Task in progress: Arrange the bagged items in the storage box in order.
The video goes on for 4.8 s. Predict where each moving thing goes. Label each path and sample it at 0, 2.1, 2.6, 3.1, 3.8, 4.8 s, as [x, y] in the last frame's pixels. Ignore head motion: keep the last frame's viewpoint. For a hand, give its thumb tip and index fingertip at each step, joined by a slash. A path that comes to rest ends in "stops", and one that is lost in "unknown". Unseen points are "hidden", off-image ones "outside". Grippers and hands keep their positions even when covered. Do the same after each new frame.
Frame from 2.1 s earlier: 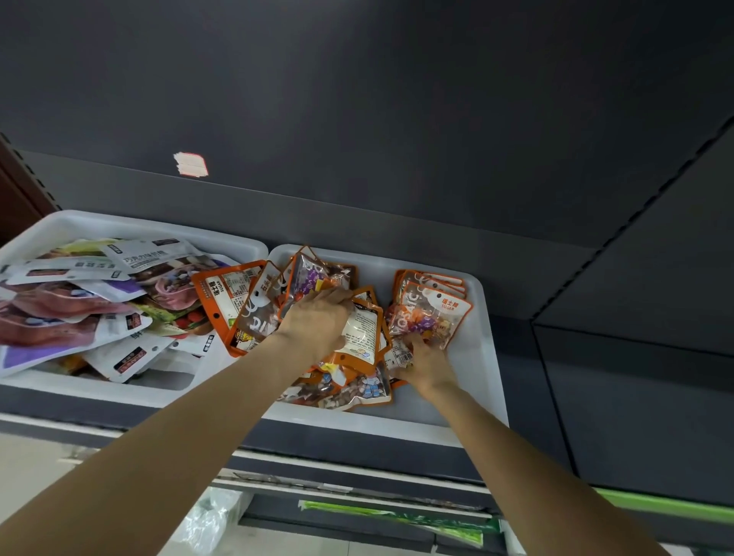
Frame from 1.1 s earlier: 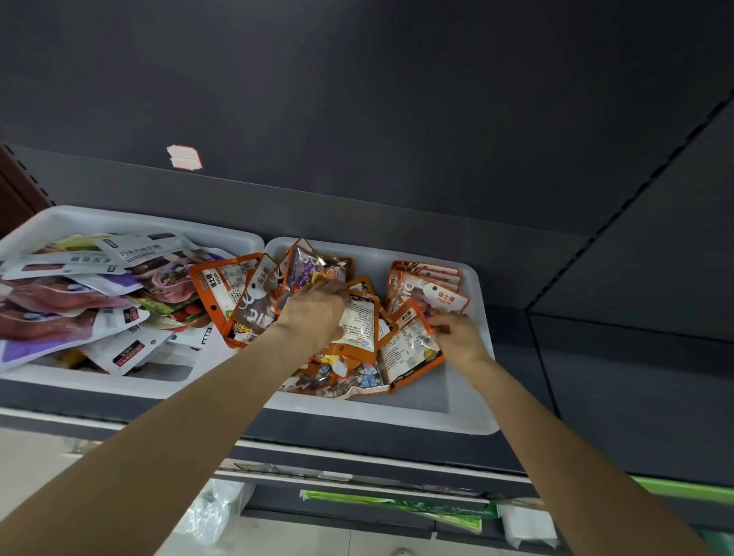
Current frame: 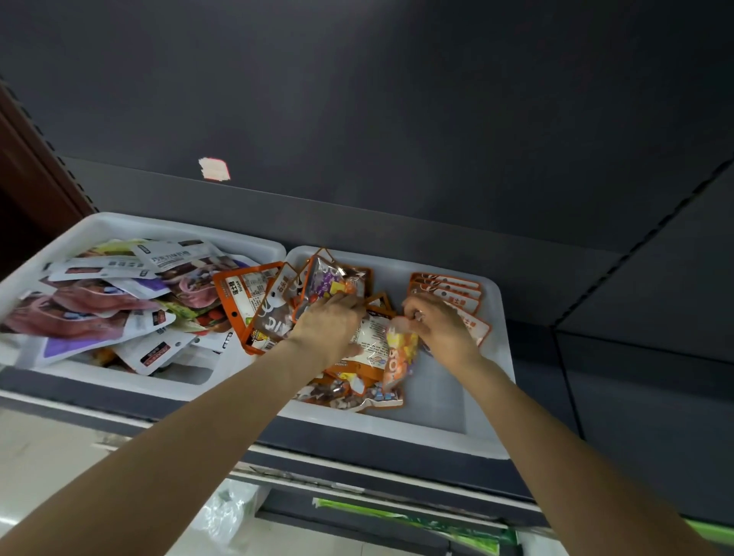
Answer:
orange-edged fruit candy bag: [399, 353] hidden [441, 331] [448, 393] stops
brown stone candy bag: [367, 344] [367, 344] [366, 350] [361, 351] [416, 317] [394, 282]
brown stone candy bag: hidden hidden hidden hidden [399, 381] [344, 308]

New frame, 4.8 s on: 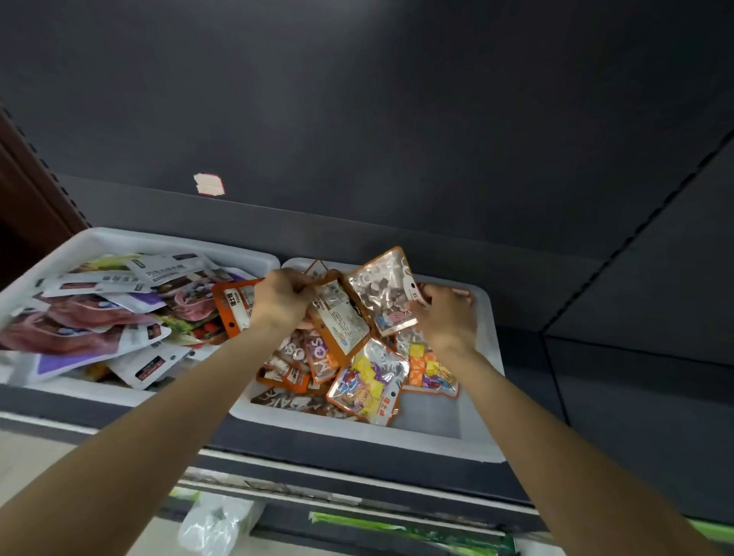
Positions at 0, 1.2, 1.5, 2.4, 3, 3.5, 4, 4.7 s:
orange-edged fruit candy bag: [429, 367] [429, 367] [429, 367] [429, 367] [429, 367] [429, 367] [436, 403] [448, 381]
brown stone candy bag: [387, 291] [430, 314] stops
orange-edged bag of yellow and purple candy: [369, 382] [384, 379] [426, 375] [414, 385] [398, 372] [385, 396] [385, 396] [399, 375]
brown stone candy bag: [338, 318] [362, 303] [357, 300] [358, 300] [368, 297] [367, 305] [364, 307] [365, 300]
left hand: [317, 285]/[317, 282] [356, 337]/[364, 307] [368, 337]/[370, 311] [358, 341]/[369, 309] [389, 339]/[374, 332] [370, 364]/[371, 359] [368, 360]/[368, 354] [389, 329]/[386, 332]
right hand: [411, 296]/[417, 301] [410, 358]/[410, 350] [444, 341]/[425, 341] [421, 345]/[415, 324] [391, 338]/[392, 336] [420, 357]/[415, 338] [418, 366]/[417, 356] [416, 348]/[419, 333]

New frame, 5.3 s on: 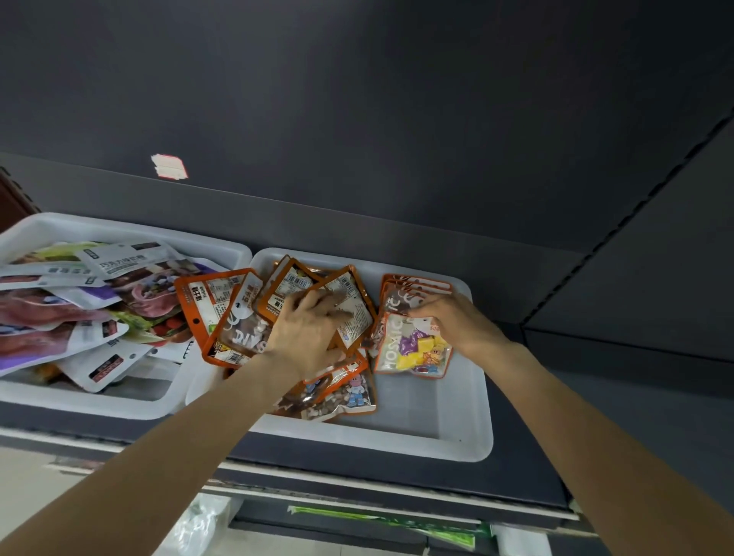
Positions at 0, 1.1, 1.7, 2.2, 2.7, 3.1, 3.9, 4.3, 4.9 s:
orange-edged bag of yellow and purple candy: [411, 343] [422, 330] stops
brown stone candy bag: [345, 304] [345, 306] [326, 290] [325, 292] [324, 290] [334, 300] [347, 302] stops
orange-edged bag of orange and purple candy: hidden [316, 354] [316, 354] [316, 354] [298, 351] [204, 305] [413, 370] [420, 360] [419, 360]
left hand: [348, 344]/[358, 303] [305, 340]/[317, 292] [252, 323]/[247, 279] [269, 314]/[276, 290] [271, 303]/[273, 305] [180, 248]/[183, 257] [389, 328]/[392, 330] [390, 325]/[396, 326] [389, 353]/[384, 290]
right hand: [416, 313]/[405, 309] [354, 336]/[357, 299] [310, 319]/[321, 274] [312, 321]/[323, 278] [316, 323]/[324, 283] [312, 320]/[314, 287] [447, 357]/[457, 312] [441, 353]/[449, 311] [443, 343]/[450, 339]

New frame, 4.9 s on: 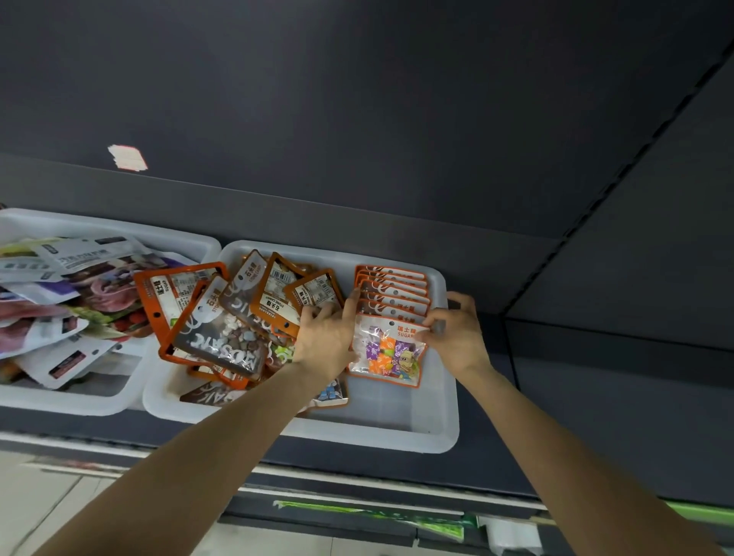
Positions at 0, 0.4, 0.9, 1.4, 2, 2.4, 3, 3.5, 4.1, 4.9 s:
orange-edged bag of orange and purple candy: [389, 351] [388, 353] [385, 363] [359, 358] [359, 358] [359, 358] [359, 358] [359, 358] [359, 358] hidden
orange-edged bag of yellow and green candy: [172, 295] [172, 295] [172, 295] [183, 296] [122, 276] [185, 268] [234, 271] [247, 266] [363, 322] [377, 382]
orange-edged mixed fruit candy bag: hidden hidden hidden hidden hidden hidden hidden [119, 285] [239, 275] [348, 309]
brown Mosaic candy bag: [217, 334] [217, 334] [217, 334] [211, 326] [206, 332] [199, 337] stops
left hand: [361, 344]/[354, 281] [363, 344]/[358, 282] [356, 326]/[355, 283] [150, 296]/[148, 291] [71, 250]/[87, 232] [125, 241]/[139, 228] [162, 295]/[175, 295] [93, 253]/[105, 261] [209, 247]/[213, 251] [303, 291]/[309, 288]
right hand: [415, 334]/[422, 329] [410, 345]/[420, 308] [393, 322]/[400, 289] [196, 336]/[236, 270] [222, 316]/[235, 263] [216, 282]/[245, 249] [231, 281]/[243, 272] [265, 267]/[269, 272] [396, 313]/[394, 306] [389, 328]/[388, 283]

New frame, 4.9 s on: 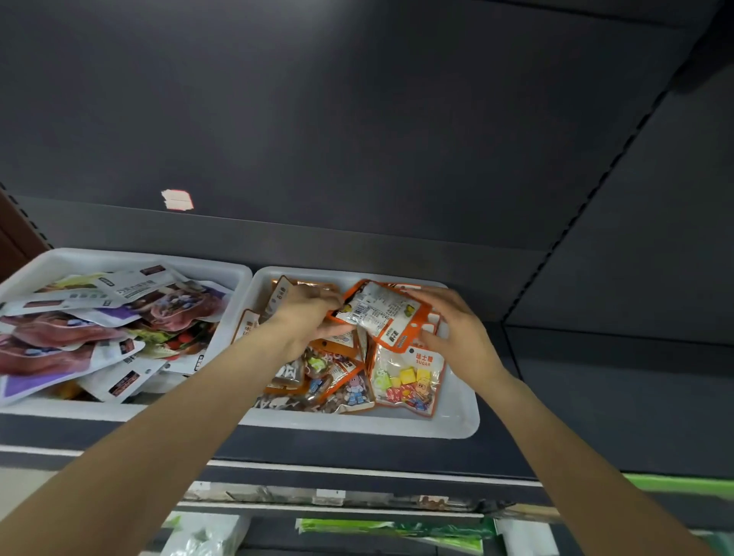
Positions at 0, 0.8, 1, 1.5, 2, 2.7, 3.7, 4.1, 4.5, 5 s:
orange-edged mixed fruit candy bag: [382, 314] [408, 380] [405, 381] [419, 384] stops
orange-edged bag of green and multicolored candy: hidden hidden hidden hidden hidden hidden [311, 359] [319, 369] [293, 335] [336, 312]
brown Mosaic candy bag: [258, 342] [258, 342] [258, 342] [266, 351] [265, 332] [260, 309] [249, 305] [244, 308] [234, 296] [241, 315]
left hand: [341, 302]/[346, 300] [341, 344]/[352, 313] [337, 344]/[352, 312] [252, 340]/[244, 309] [229, 325]/[238, 319] [229, 310]/[247, 280] [267, 356]/[286, 319] [269, 351]/[284, 312] [251, 328]/[271, 302] [351, 341]/[342, 290]
right hand: [414, 331]/[410, 293] [425, 369]/[410, 335] [411, 370]/[405, 338] [290, 341]/[306, 291] [306, 331]/[310, 294] [303, 362]/[311, 301] [303, 382]/[311, 349] [313, 357]/[322, 363] [309, 326]/[312, 337] [363, 278]/[368, 291]

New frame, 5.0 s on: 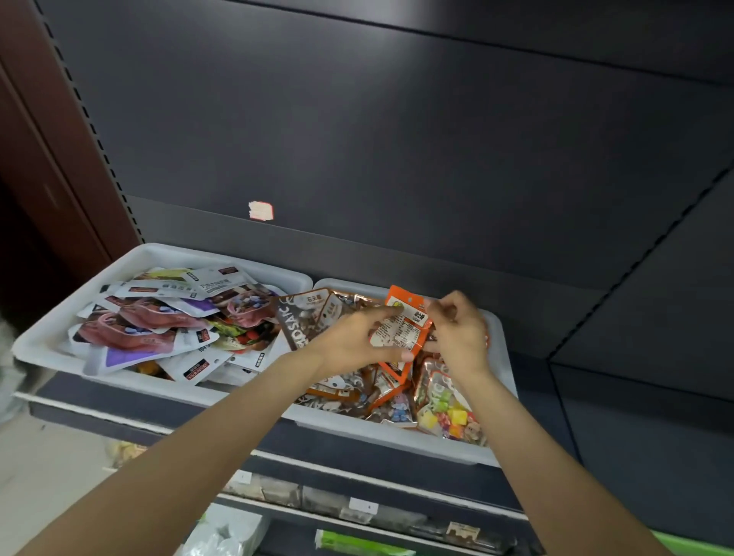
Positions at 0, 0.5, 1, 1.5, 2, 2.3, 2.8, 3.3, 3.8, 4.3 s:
brown stone candy bag: [401, 333] [401, 333] [401, 333] [390, 334] [384, 334] [397, 350] [388, 316] [381, 330] [395, 326] [371, 349]
orange-edged bag of green and multicolored candy: [401, 327] [471, 392] [452, 417] [442, 416] stops
left hand: [414, 355]/[405, 307] [449, 376]/[458, 356] [378, 393]/[386, 345] [329, 343]/[327, 309] [345, 350]/[353, 315] [341, 348]/[357, 321] [334, 327]/[356, 319] [332, 305]/[330, 306] [328, 321]/[324, 310] [369, 305]/[374, 303]
right hand: [427, 298]/[433, 311] [487, 371]/[481, 371] [456, 397]/[446, 377] [388, 352]/[381, 315] [374, 368]/[363, 322] [393, 338]/[390, 338] [404, 303]/[397, 304] [390, 315]/[389, 326] [414, 301]/[409, 296] [391, 304]/[385, 298]

